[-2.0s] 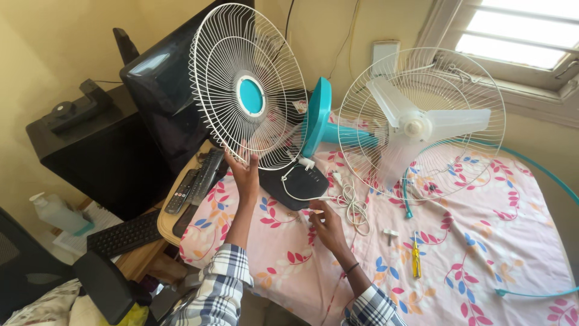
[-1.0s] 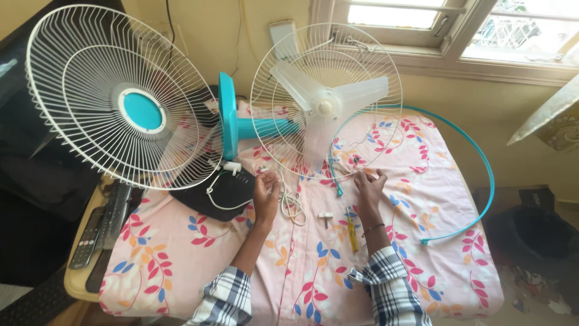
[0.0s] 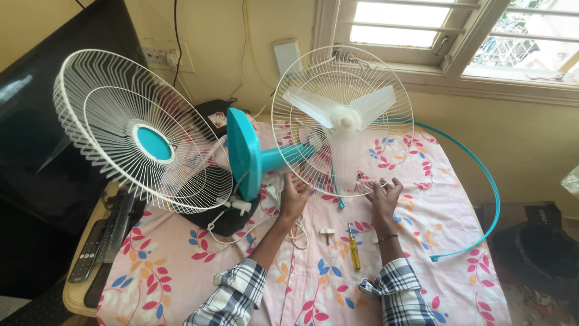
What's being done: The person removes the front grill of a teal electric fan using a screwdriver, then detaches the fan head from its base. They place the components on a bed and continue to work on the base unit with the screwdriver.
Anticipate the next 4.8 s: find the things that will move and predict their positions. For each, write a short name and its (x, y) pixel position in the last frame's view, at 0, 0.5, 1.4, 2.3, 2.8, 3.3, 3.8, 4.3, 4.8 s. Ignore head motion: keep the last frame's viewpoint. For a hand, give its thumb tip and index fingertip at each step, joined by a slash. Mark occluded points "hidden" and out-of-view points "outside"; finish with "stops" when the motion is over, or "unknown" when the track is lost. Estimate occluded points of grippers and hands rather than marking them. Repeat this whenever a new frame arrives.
teal table fan with white blades: (308, 145) (315, 143) (315, 161) (329, 163) (329, 162) (327, 160) (324, 162) (318, 160) (312, 167)
teal plastic grill rim strip: (451, 139) (451, 139) (451, 139) (451, 139) (451, 139) (346, 155) (336, 159) (336, 202) (334, 230)
left hand: (313, 185)/(298, 172) (308, 201)/(303, 190) (303, 224)/(302, 222) (286, 179)/(285, 173) (280, 179)/(280, 173) (280, 180)/(279, 175) (282, 182)/(281, 179) (267, 178)/(268, 178) (265, 197)/(265, 195)
right hand: (376, 181)/(392, 176) (369, 190)/(395, 182) (301, 215)/(309, 199) (331, 213)/(339, 198) (342, 215)/(346, 202) (321, 207)/(330, 189) (329, 210)/(330, 206) (351, 246)/(350, 233) (381, 267)/(377, 261)

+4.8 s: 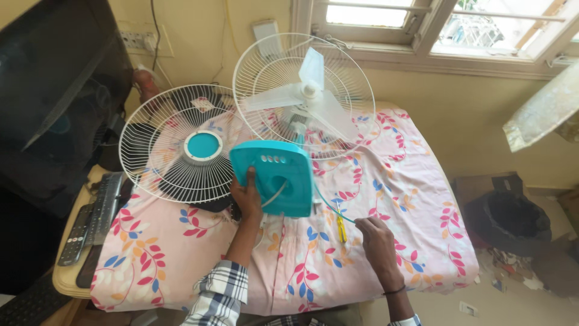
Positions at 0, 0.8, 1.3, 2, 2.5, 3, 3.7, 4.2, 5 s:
teal table fan with white blades: (295, 136) (297, 137) (299, 137) (293, 140) (299, 140) (306, 142) (309, 140) stops
teal plastic grill rim strip: (318, 190) (335, 171) (338, 174) (353, 219) stops
black push-button switch block with wires: hidden hidden hidden (234, 216) (234, 216) (234, 216) (236, 213) (251, 221) (286, 216)
left hand: (251, 167)/(251, 166) (251, 168)/(251, 168) (252, 168)/(254, 170) (253, 175)/(255, 173) (259, 180)/(262, 176) (237, 189)/(236, 180) (243, 212)/(232, 199) (254, 212)/(251, 208) (280, 156)/(263, 128)
right hand: (360, 224)/(357, 219) (381, 224)/(382, 211) (359, 208)/(372, 187) (311, 188)/(317, 178) (318, 190)/(325, 177) (313, 196)/(322, 180) (317, 200)/(337, 180) (287, 228)/(290, 221) (301, 219)/(305, 207)

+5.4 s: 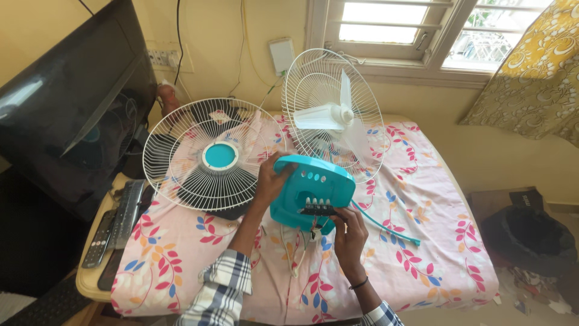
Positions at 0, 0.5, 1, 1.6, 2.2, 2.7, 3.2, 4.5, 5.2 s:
teal table fan with white blades: (324, 152) (321, 150) (321, 150) (320, 148) (322, 149) (322, 150) (322, 150) (325, 150) (312, 147)
black push-button switch block with wires: (318, 209) (323, 197) (318, 190) (316, 182) (319, 180) (321, 178) (322, 177) (322, 175) (311, 172)
left hand: (296, 165)/(295, 159) (292, 169)/(290, 163) (293, 168)/(289, 162) (294, 169)/(290, 162) (311, 189)/(292, 161) (315, 184)/(294, 164) (313, 182)/(294, 164) (314, 181)/(298, 165) (304, 181)/(285, 166)
right hand: (335, 216)/(338, 209) (341, 203)/(344, 195) (337, 197)/(340, 195) (334, 189)/(337, 185) (334, 187)/(339, 182) (340, 185)/(344, 180) (340, 185)/(345, 180) (346, 177)/(371, 162) (317, 177)/(333, 150)

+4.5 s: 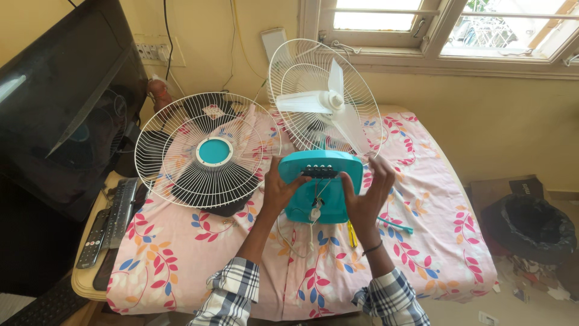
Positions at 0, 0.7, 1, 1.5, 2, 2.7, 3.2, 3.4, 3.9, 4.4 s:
teal table fan with white blades: (322, 145) (308, 141) stops
black push-button switch block with wires: (318, 172) (307, 169) stops
left hand: (311, 178)/(294, 161) (300, 177)/(281, 162) (303, 178)/(284, 163) (297, 174)/(278, 158) (293, 179)/(272, 155) (227, 227)/(224, 217) (230, 222)/(229, 218) (236, 220)/(233, 216) (282, 186)/(278, 179) (284, 182)/(273, 174)
right hand: (343, 174)/(369, 158) (313, 174)/(330, 146) (317, 173)/(345, 148) (308, 174)/(335, 152) (311, 177)/(335, 156) (311, 174)/(337, 150) (309, 175)/(336, 153) (310, 176)/(337, 154) stops

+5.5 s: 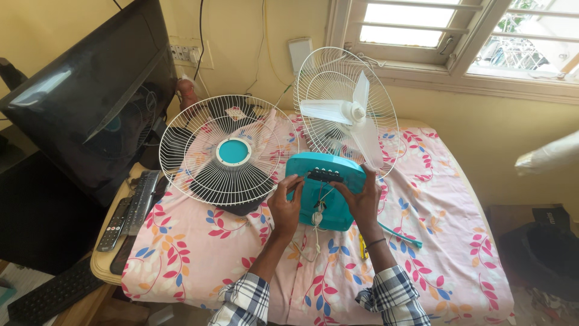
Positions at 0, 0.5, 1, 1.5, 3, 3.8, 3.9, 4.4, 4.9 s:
yellow screwdriver: (363, 246) (363, 246) (363, 246) (363, 246) (363, 246) (363, 246) (366, 235) (376, 221) (373, 225)
left hand: (302, 183)/(295, 175) (305, 181)/(299, 173) (308, 178)/(301, 169) (313, 178)/(309, 172) stops
right hand: (332, 184)/(359, 166) (334, 185)/(361, 167) (336, 185)/(363, 167) (338, 184)/(366, 167) (312, 178)/(311, 174) (365, 232)/(372, 232) (356, 241)/(370, 240) (369, 228)/(375, 228) (362, 232)/(366, 230)

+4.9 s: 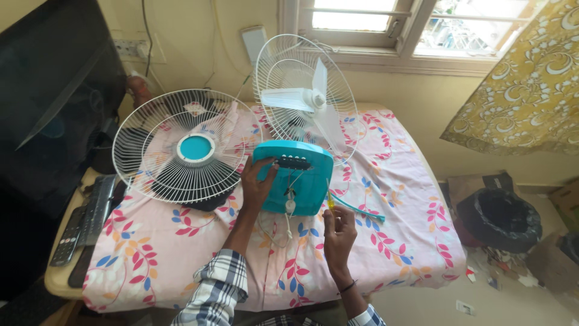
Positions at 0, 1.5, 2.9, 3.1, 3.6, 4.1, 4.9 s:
yellow screwdriver: (330, 203) (271, 188) (270, 180) (271, 181) (278, 184) (278, 188) (276, 182)
right hand: (327, 213)/(331, 210) (287, 199)/(292, 188) (283, 195)/(287, 182) (282, 194)/(284, 184) (286, 197)/(287, 183) (285, 192)/(282, 183) (290, 202)/(286, 179)

